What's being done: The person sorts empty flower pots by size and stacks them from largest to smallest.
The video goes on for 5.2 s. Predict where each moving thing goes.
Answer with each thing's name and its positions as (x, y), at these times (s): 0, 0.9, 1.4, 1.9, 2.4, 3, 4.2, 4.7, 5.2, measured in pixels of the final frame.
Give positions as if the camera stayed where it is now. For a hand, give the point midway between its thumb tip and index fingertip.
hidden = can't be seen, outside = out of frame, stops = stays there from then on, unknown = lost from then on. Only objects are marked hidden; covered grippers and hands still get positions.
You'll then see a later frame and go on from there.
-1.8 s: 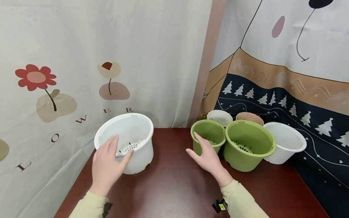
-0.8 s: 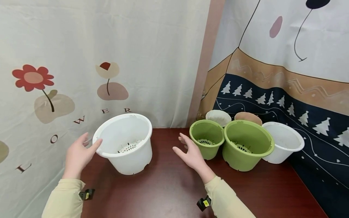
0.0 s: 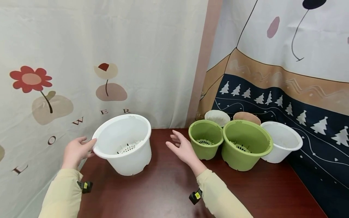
large white plastic flower pot: (124, 144) (124, 143) (124, 144) (129, 143) (142, 145) (158, 150) (168, 155) stops
left hand: (84, 139) (91, 141) (90, 141) (96, 138) (110, 137) (127, 139) (137, 142) stops
right hand: (164, 137) (161, 131) (159, 129) (157, 129) (165, 131) (180, 137) (189, 142) (192, 143) (204, 140)

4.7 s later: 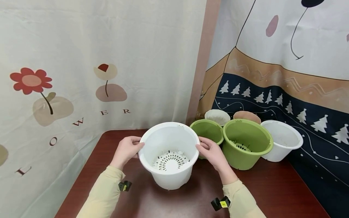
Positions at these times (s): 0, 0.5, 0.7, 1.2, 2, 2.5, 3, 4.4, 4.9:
right hand: (192, 142) (204, 140) (208, 139) (221, 136) (242, 134) (260, 132) (269, 134) unknown

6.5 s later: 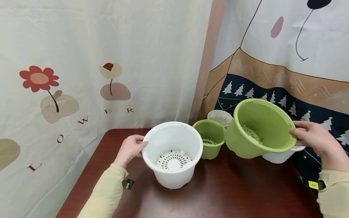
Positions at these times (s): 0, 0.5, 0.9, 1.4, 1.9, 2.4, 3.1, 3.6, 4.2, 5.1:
large white plastic flower pot: (173, 154) (172, 155) (173, 155) (173, 155) (172, 156) (172, 162) (172, 170) stops
large green plastic flower pot: (260, 129) (252, 120) (242, 113) (223, 110) (203, 114) (189, 123) (178, 136) (175, 140) (173, 143) (173, 144)
right hand: (287, 127) (279, 118) (267, 109) (247, 103) (226, 106) (209, 111) (195, 122) (191, 126) (189, 129) (187, 130)

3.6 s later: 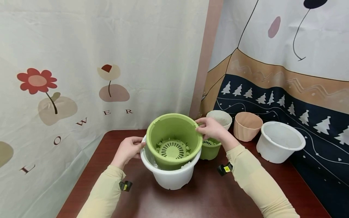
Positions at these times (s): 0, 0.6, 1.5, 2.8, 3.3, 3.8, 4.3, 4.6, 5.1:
large green plastic flower pot: (174, 141) (172, 143) (171, 145) (171, 148) stops
right hand: (190, 127) (187, 129) (186, 130) (190, 127) (200, 127) (210, 126) (220, 125) (223, 126) (224, 128)

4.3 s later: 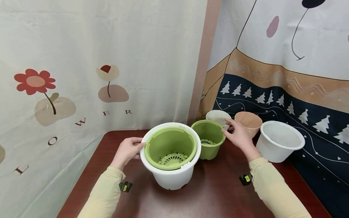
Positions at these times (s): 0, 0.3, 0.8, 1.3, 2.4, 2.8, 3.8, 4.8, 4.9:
small green plastic flower pot: (209, 139) (209, 139) (209, 139) (209, 139) (209, 140) (210, 140) (216, 142) (223, 135) (223, 134)
right hand: (220, 125) (222, 126) (224, 128) (221, 131) (217, 134) (218, 134) (228, 139) (239, 133) (239, 131)

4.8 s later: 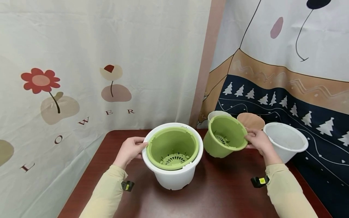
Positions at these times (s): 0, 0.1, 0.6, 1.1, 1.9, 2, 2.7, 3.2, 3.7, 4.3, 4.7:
small green plastic flower pot: (225, 136) (226, 135) (227, 126) (227, 120) (218, 114) (216, 113) (201, 116) (191, 121) (185, 128) (180, 135) (178, 138)
right hand: (241, 134) (242, 132) (245, 124) (244, 117) (237, 109) (235, 108) (218, 109) (208, 112) (199, 118) (193, 124) (190, 128)

